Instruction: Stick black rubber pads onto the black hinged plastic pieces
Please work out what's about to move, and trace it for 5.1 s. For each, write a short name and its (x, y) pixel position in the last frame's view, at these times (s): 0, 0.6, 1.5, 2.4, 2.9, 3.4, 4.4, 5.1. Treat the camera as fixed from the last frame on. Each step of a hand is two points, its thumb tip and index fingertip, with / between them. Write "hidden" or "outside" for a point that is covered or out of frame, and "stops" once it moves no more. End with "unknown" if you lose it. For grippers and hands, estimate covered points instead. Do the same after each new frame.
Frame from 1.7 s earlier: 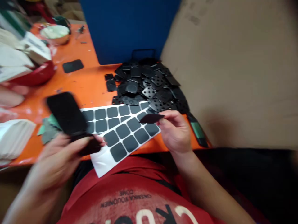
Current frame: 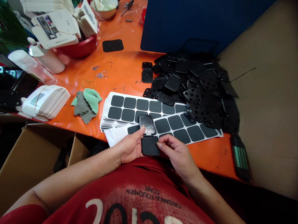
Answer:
black hinged plastic piece: (149, 135) (148, 135) (147, 135) (134, 138) hidden hidden hidden hidden
black square rubber pad: (150, 146) (150, 146) (149, 146) (128, 151) hidden hidden hidden hidden
white backing sheet of black pads: (165, 129) (165, 129) (165, 129) (165, 129) (165, 129) (165, 129) (162, 134) (170, 135)
black hinged plastic piece: (158, 95) (158, 95) (158, 95) (158, 95) (158, 95) (161, 94) (134, 104) (136, 101)
right hand: (156, 142)/(159, 144) (156, 142)/(158, 145) (157, 142)/(161, 150) (166, 131)/(164, 133) (174, 104)/(174, 102) (165, 99)/(166, 97) (142, 149)/(140, 133) (151, 141)/(149, 131)

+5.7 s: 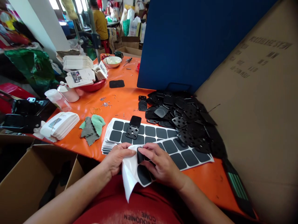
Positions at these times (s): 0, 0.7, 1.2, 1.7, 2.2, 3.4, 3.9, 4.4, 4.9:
white backing sheet of black pads: (163, 157) (162, 158) (160, 159) (160, 159) (160, 160) (160, 158) (160, 158) (157, 158) (147, 155)
black square rubber pad: (141, 155) (139, 156) (138, 157) (137, 157) (138, 159) (138, 158) (137, 157) (137, 155) (151, 148)
left hand: (138, 152)/(135, 150) (138, 157)/(135, 159) (135, 151)/(132, 153) (134, 150)/(130, 152) (135, 153)/(132, 155) (135, 153)/(130, 156) (135, 151)/(130, 155) (130, 148)/(127, 152) (129, 131)/(122, 128)
right hand: (145, 160)/(139, 150) (145, 161)/(139, 159) (144, 160)/(141, 148) (144, 158)/(139, 150) (146, 157)/(138, 155) (144, 157)/(135, 155) (143, 156)/(136, 153) (144, 158)/(139, 160) (160, 147)/(161, 146)

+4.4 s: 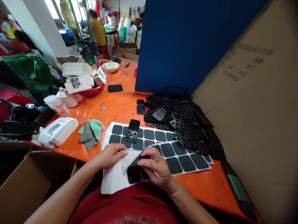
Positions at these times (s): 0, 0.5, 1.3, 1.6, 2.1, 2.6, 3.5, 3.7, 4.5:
white backing sheet of black pads: (156, 162) (146, 159) stops
black hinged plastic piece: (133, 131) (133, 131) (140, 146) (144, 156) (147, 161) stops
black square rubber pad: (136, 160) (150, 152) (166, 155) (159, 165) (151, 174) (149, 172) (148, 172) (148, 172) (146, 171)
left hand: (129, 153)/(126, 157) (128, 135)/(121, 132) (139, 150)/(139, 146) (138, 149)/(149, 156) (138, 151)/(155, 158) (138, 151)/(155, 158) (138, 151)/(154, 160) (136, 151)/(154, 161) (153, 170)/(150, 163)
right hand: (144, 163)/(139, 165) (159, 150)/(160, 149) (173, 151)/(172, 151) (166, 160)/(167, 160) (158, 167)/(160, 169) (156, 167)/(158, 169) (154, 165)/(156, 167) stops

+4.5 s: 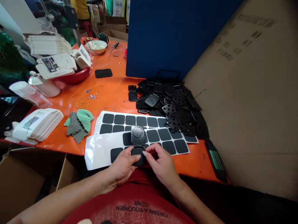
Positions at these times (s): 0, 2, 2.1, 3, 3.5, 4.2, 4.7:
white backing sheet of black pads: (137, 147) (137, 147) (137, 147) (136, 140) (138, 142) (143, 148) (135, 148)
black hinged plastic piece: hidden (170, 119) (170, 118) (140, 120) (140, 122) (140, 122) (142, 120)
black square rubber pad: (116, 155) (116, 155) (116, 155) (116, 155) (116, 146) (126, 151) (148, 113)
right hand: (145, 151)/(147, 153) (173, 126)/(171, 113) (173, 125)/(172, 112) (147, 120)/(136, 123) (119, 147)/(110, 142) (125, 151)/(122, 154) (148, 129)/(151, 118)

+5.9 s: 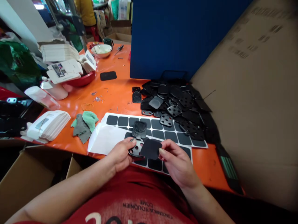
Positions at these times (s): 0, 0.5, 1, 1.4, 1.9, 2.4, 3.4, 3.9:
black hinged plastic piece: (138, 138) (141, 151) (141, 151) (141, 151) (140, 151) (140, 151) (139, 148) (138, 147)
black square rubber pad: (151, 149) (145, 163) (144, 162) (144, 162) (143, 162) (142, 162) (140, 158) (138, 158)
left hand: (138, 139)/(138, 139) (132, 142)/(147, 150) (132, 143)/(146, 150) (132, 143)/(147, 150) (131, 142)/(146, 151) (129, 141)/(146, 150) (130, 142)/(143, 149) (139, 153)/(138, 149)
right hand: (161, 148)/(161, 149) (149, 159)/(153, 163) (147, 157)/(151, 161) (146, 157)/(151, 162) (145, 158)/(150, 162) (145, 158)/(150, 162) (145, 157)/(148, 159) (144, 155)/(146, 159)

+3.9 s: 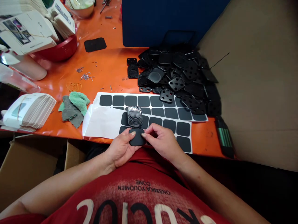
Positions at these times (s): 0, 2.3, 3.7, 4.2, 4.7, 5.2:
white backing sheet of black pads: (137, 129) (137, 129) (137, 129) (139, 128) (140, 133) (136, 140)
black hinged plastic piece: (178, 85) (176, 84) (139, 96) (132, 101) (138, 94) (138, 94)
left hand: (137, 132)/(137, 128) (71, 159)/(71, 154) (106, 142)/(105, 148) (115, 138)/(113, 135) (117, 129)/(117, 138) (115, 139)/(116, 125)
right hand: (143, 134)/(146, 137) (168, 96)/(176, 84) (150, 105)/(136, 105) (141, 120)/(136, 110) (138, 137)/(131, 132) (144, 129)/(138, 127)

